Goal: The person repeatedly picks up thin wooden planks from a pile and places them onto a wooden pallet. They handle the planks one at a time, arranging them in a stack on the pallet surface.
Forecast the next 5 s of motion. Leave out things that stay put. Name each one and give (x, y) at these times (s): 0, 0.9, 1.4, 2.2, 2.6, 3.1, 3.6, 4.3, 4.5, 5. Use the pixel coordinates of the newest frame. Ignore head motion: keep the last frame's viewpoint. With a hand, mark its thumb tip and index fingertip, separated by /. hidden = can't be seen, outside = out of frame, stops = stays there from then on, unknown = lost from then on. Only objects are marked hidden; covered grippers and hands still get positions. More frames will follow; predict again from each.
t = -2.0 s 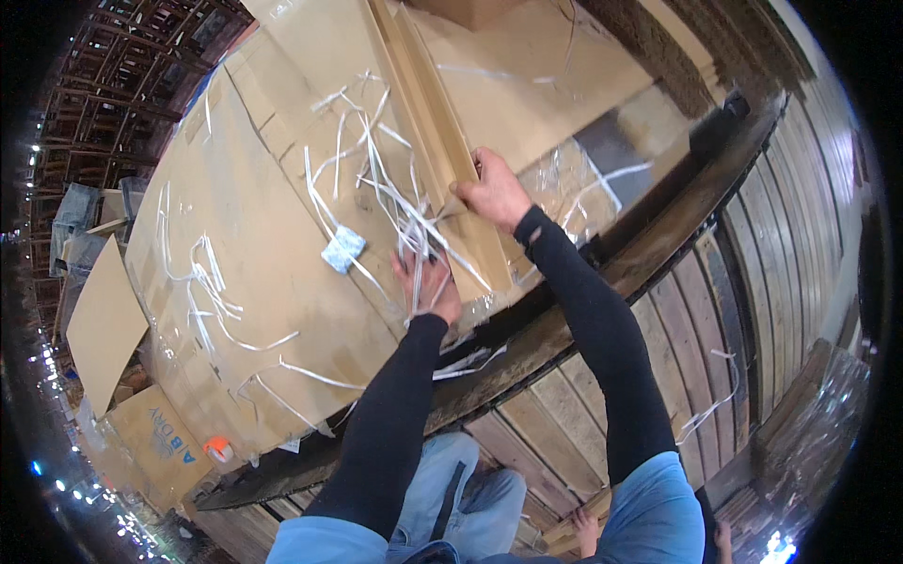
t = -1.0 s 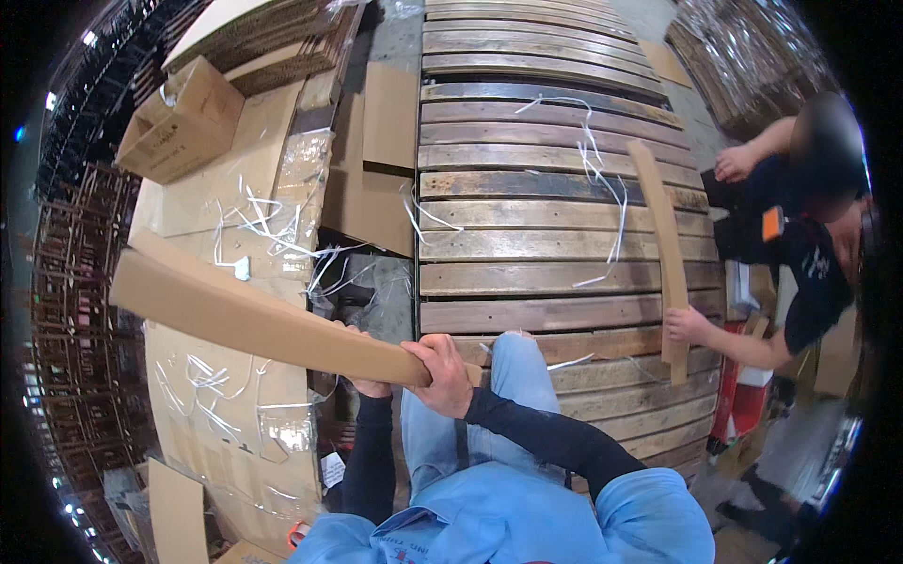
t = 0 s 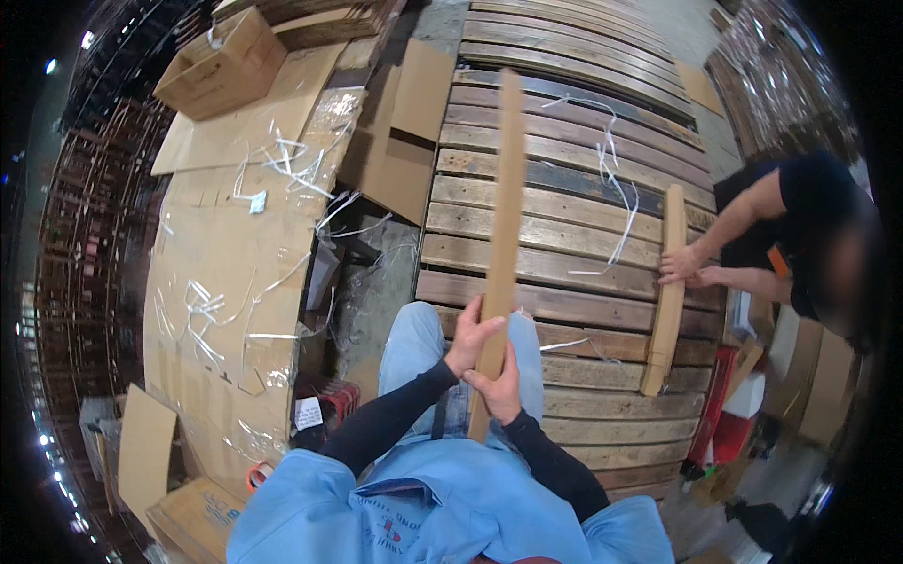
bunch of cardboard edge protectors: (502, 247) (661, 236) (661, 236) hidden hidden hidden hidden hidden hidden hidden
honeycomb cardboard sheets: (406, 124) (406, 124) (406, 124) (406, 124) (406, 124) (406, 124) (406, 124) (427, 118) (420, 110) (438, 115)
left hand: (501, 321)/(503, 296) (341, 177)/(325, 170) (236, 220)/(228, 220) (332, 106)/(326, 109) (331, 109)/(323, 111) (337, 68)/(324, 64) (335, 72)/(326, 68) (339, 68)/(335, 63) stops
right hand: (467, 372)/(490, 332) (555, 226)/(573, 208) (476, 172)/(496, 159) (487, 121)/(504, 112) (483, 125)/(502, 115) (401, 99)/(391, 87) (375, 149)/(375, 150) (360, 128)/(361, 127) (366, 126)/(366, 125) (425, 93)/(425, 96)

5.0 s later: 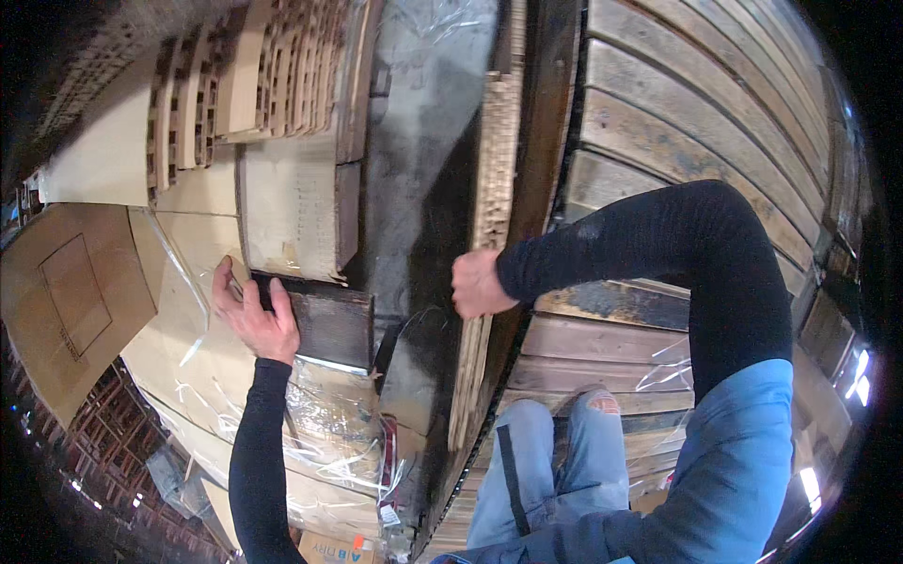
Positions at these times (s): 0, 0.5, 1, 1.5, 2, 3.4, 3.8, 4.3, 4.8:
honeycomb cardboard sheets: (488, 226) (596, 193) (779, 198) (761, 112) (749, 214) (838, 160) hidden hidden hidden
left hand: (274, 281)/(258, 282) (295, 257)/(282, 239) unknown
right hand: (482, 300)/(481, 300) (626, 562)/(629, 553) unknown

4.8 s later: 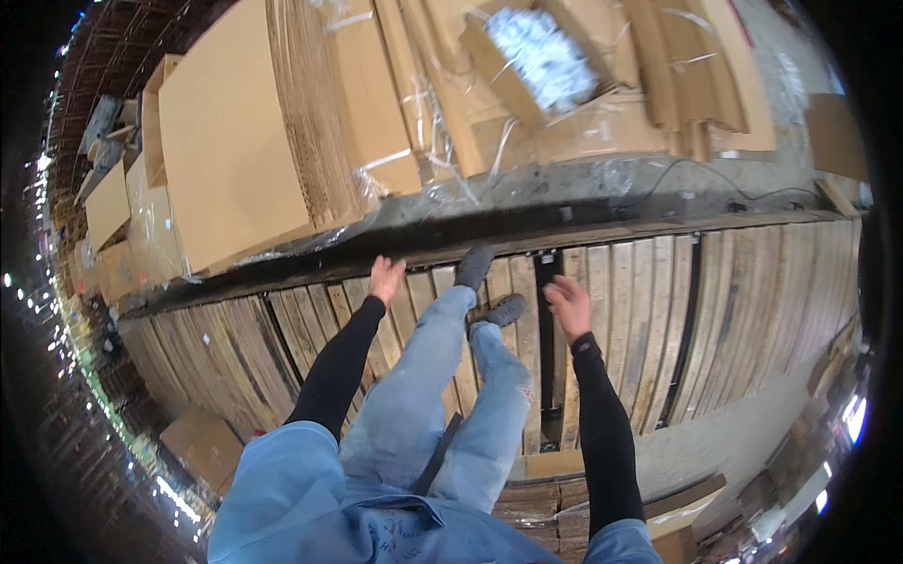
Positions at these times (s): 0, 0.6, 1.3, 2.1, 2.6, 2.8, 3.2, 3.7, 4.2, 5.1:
strapped bundle of cardboard edge protectors: (370, 92) (370, 92) (409, 126) (435, 161) (466, 190) (482, 222) (541, 239) (552, 420) (542, 426) (565, 401)
left hand: (405, 261)/(380, 251) (358, 206)/(351, 200) (438, 218)/(425, 212) (414, 195)/(411, 184) (427, 188)/(444, 183) (438, 200)/(451, 186) (528, 217)/(541, 210) (566, 372)/(568, 365) (608, 261)/(610, 250) (568, 250)/(575, 233)
right hand: (548, 288)/(553, 279) (407, 177)/(416, 172) (458, 177)/(455, 172) (485, 228)/(489, 209) (497, 242)/(505, 215) (499, 273)/(513, 249) (538, 329)/(567, 317) (534, 416)/(543, 417) (533, 390)/(528, 404) (520, 396)/(521, 407)

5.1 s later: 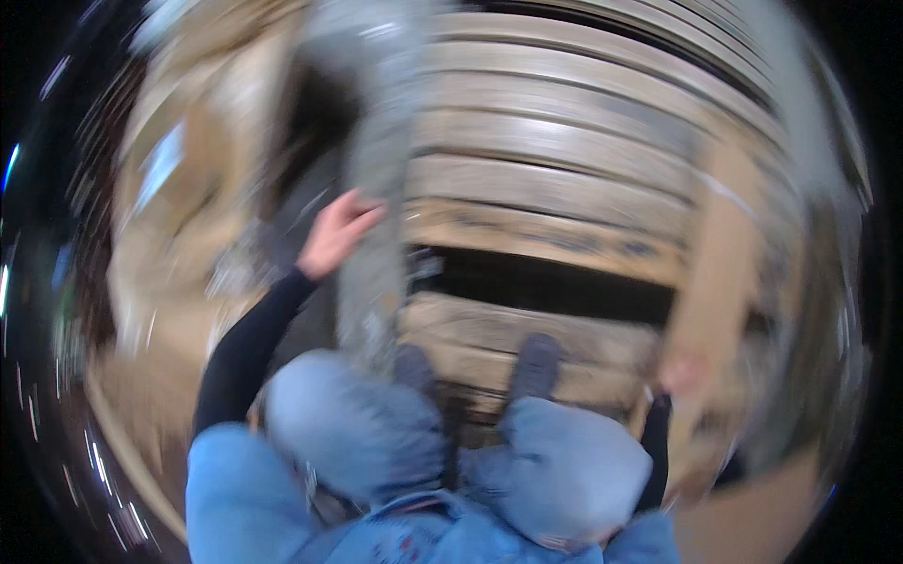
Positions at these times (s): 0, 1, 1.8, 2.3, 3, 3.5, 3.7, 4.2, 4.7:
thick stack of cardboard edge protectors: hidden (179, 394) (197, 398) (182, 390) (168, 397) (176, 406) (199, 431) (288, 423) outside
left hand: (376, 213)/(365, 192) (261, 360)/(236, 374) (251, 427)/(262, 426) (246, 367)/(238, 366) (354, 492)/(330, 485) (281, 395)/(294, 368) (270, 401)/(281, 356) (278, 418)/(297, 349) (426, 348)/(414, 235)
right hand: (680, 344)/(700, 347) (469, 271)/(454, 245) (458, 288)/(455, 269) (344, 278)/(340, 252) (237, 401)/(205, 374) (268, 391)/(243, 367) (353, 411)/(323, 368) (531, 406)/(526, 344) (464, 303)/(501, 258)

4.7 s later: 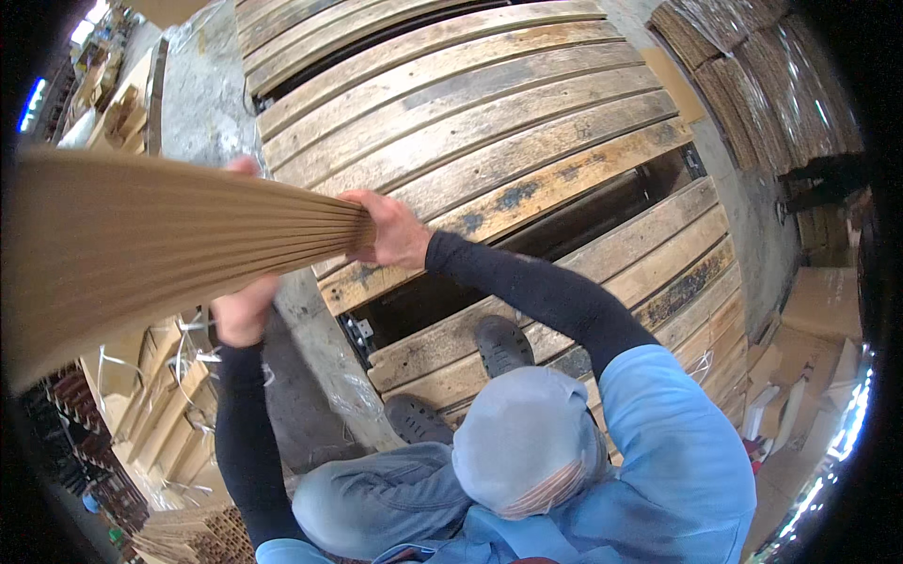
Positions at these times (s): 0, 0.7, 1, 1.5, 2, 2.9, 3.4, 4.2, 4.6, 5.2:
thick stack of cardboard edge protectors: (212, 233) (622, 127) (615, 149) (594, 114) (379, 319) (379, 319) (379, 319) (379, 319) (379, 319) hidden
bunch of cardboard edge protectors: (183, 457) (183, 457) (183, 457) (184, 454) (200, 440) (229, 464) (243, 448) (224, 429) (314, 231) (666, 114)
left hand: (276, 261)/(240, 195) (590, 169)/(549, 130) (387, 239)/(355, 216) (185, 428)/(196, 448) (212, 410)/(210, 417) (279, 463)/(270, 468) (270, 425)/(264, 431) (307, 433)/(268, 434) (298, 358)/(265, 358) (225, 336)/(203, 335)
right hand: (345, 256)/(341, 194) (646, 154)/(630, 142) (651, 178)/(653, 168) (601, 150)/(616, 134) (268, 281)/(248, 259) (243, 402)/(238, 389) (294, 397)/(279, 394) (306, 442)/(255, 379) (319, 225)/(304, 199) (671, 176)/(668, 165)

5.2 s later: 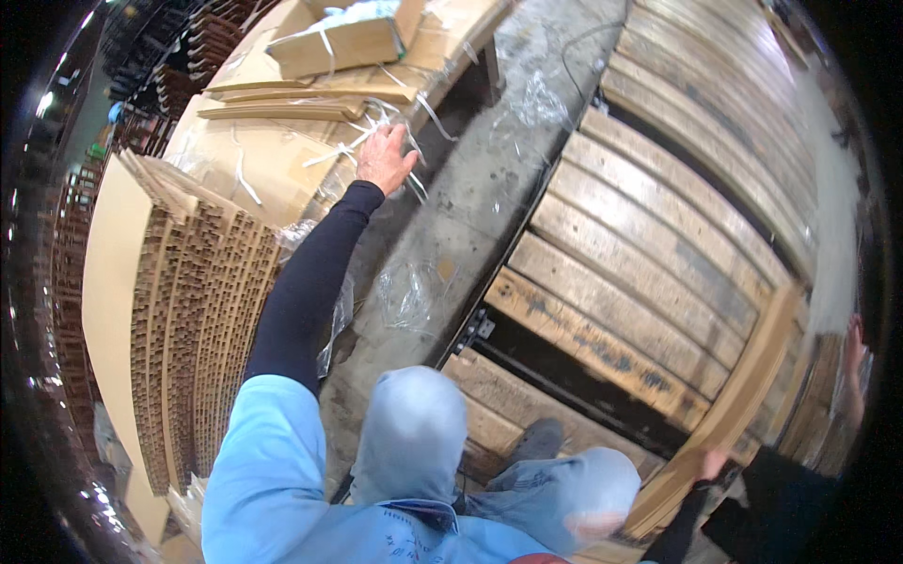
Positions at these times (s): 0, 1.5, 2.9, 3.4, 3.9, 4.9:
bunch of cardboard edge protectors: (282, 109) (264, 98) hidden outside (740, 132) (694, 347)
left hand: (402, 161)/(389, 137) (338, 193)/(327, 195) unknown
right hand: (692, 444)/(698, 437) (342, 122)/(351, 130) unknown

